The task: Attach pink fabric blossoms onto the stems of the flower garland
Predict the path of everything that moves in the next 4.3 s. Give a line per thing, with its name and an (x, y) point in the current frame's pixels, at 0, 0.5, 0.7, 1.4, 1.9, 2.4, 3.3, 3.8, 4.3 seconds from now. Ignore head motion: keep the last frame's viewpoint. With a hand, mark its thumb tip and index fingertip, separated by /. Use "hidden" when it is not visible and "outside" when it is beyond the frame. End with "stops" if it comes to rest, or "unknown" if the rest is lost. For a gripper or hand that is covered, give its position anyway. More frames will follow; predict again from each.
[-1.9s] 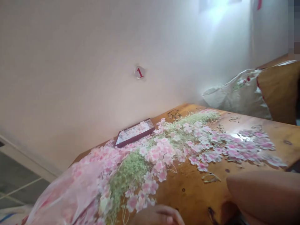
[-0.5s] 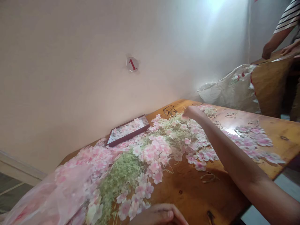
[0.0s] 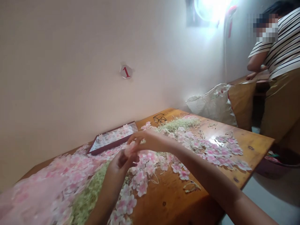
pink fabric blossom: (130, 149) (129, 141) (123, 142) (128, 145) (133, 139) (129, 143) stops
left hand: (134, 153)/(133, 148) (128, 145)/(128, 145) (125, 144)/(122, 142) (126, 145)/(127, 145) (128, 146)/(128, 145) (127, 145)/(129, 145) (126, 146)/(127, 144) stops
right hand: (133, 149)/(129, 145) (135, 143)/(133, 139) (138, 136)/(138, 134) (141, 134)/(134, 133) (136, 139)/(135, 131) (129, 144)/(128, 138) (128, 145)/(129, 136) (152, 153)/(151, 153) (157, 151)/(157, 151)

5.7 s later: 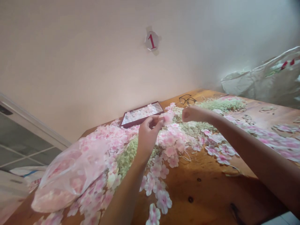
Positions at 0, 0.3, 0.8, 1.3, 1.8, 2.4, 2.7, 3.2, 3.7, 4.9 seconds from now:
left hand: (164, 120)/(163, 119) (164, 120)/(163, 119) (164, 119)/(164, 119) (164, 120)/(164, 120) (165, 120)/(166, 120) (167, 120)/(168, 120) (166, 120)/(169, 118) (165, 121)/(167, 119) (168, 123)/(168, 120) (180, 156)/(184, 151)
right hand: (186, 120)/(184, 121) (184, 118)/(183, 120) (171, 113)/(172, 113) (171, 117)/(167, 115) (172, 119)/(168, 117) (170, 120)/(169, 118) (169, 119)/(168, 115) (168, 120)/(167, 116) (166, 126)/(163, 119) (218, 115)/(208, 110)

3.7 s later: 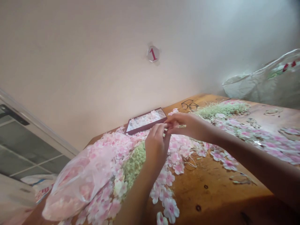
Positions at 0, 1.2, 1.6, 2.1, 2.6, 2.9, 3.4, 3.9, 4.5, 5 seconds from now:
pink fabric blossom: hidden hidden hidden (181, 157) (178, 159) (179, 160) (183, 162) (183, 168) stops
left hand: (171, 129)/(171, 126) (184, 160)/(188, 156) (190, 162)/(190, 164) (179, 156)/(179, 153) (179, 158)/(177, 151) (178, 158)/(177, 151) (180, 155)/(177, 154) (182, 160)/(181, 159) (182, 157)/(179, 154) (181, 157)/(181, 156)
right hand: (169, 132)/(167, 126) (216, 121)/(207, 117) (190, 135)/(190, 135) (187, 146)/(186, 146) (184, 149)/(184, 149) (183, 151)/(183, 151) (183, 151)/(183, 151) (184, 154)/(185, 156) stops

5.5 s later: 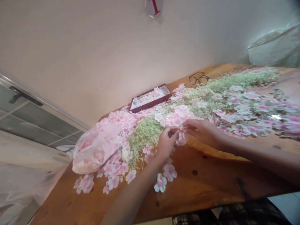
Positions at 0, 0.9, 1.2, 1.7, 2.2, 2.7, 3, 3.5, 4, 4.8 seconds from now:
pink fabric blossom: (181, 138) (186, 140) (184, 139) (183, 140) (186, 142) (198, 150) (198, 151) (191, 148) stops
left hand: (181, 131)/(180, 131) (183, 135)/(183, 134) (182, 132)/(183, 132) (181, 132)/(183, 131) (184, 135)/(186, 134) (197, 150)/(194, 147) (197, 151)/(193, 146) (179, 131)/(181, 134) (173, 126)/(172, 128) (179, 129)/(179, 128)
right hand: (185, 130)/(184, 131) (186, 133)/(186, 135) (186, 132)/(185, 134) (185, 130)/(185, 131) (187, 122)/(188, 123) (155, 108)/(154, 106) (157, 107)/(160, 109) (175, 112)/(178, 115) (186, 122)/(185, 122) (188, 127)/(184, 121)

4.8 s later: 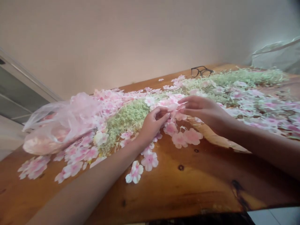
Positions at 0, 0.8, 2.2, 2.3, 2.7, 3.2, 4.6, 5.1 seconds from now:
pink fabric blossom: (172, 108) (174, 113) (164, 110) (165, 110) (160, 105) (154, 107) (170, 114) (172, 114)
left hand: (171, 114)/(170, 113) (177, 117)/(172, 116) (166, 112)/(162, 113) (166, 111)/(162, 112) (160, 106)/(156, 109) (152, 104)/(151, 107) (171, 116)/(169, 114) (173, 117)/(170, 113)
right hand: (182, 110)/(179, 104) (179, 115)/(177, 106) (183, 118)/(181, 119) (182, 120)/(179, 120) (184, 114)/(180, 114) (161, 118)/(160, 119) (178, 116)/(174, 120) (175, 115)/(175, 118)

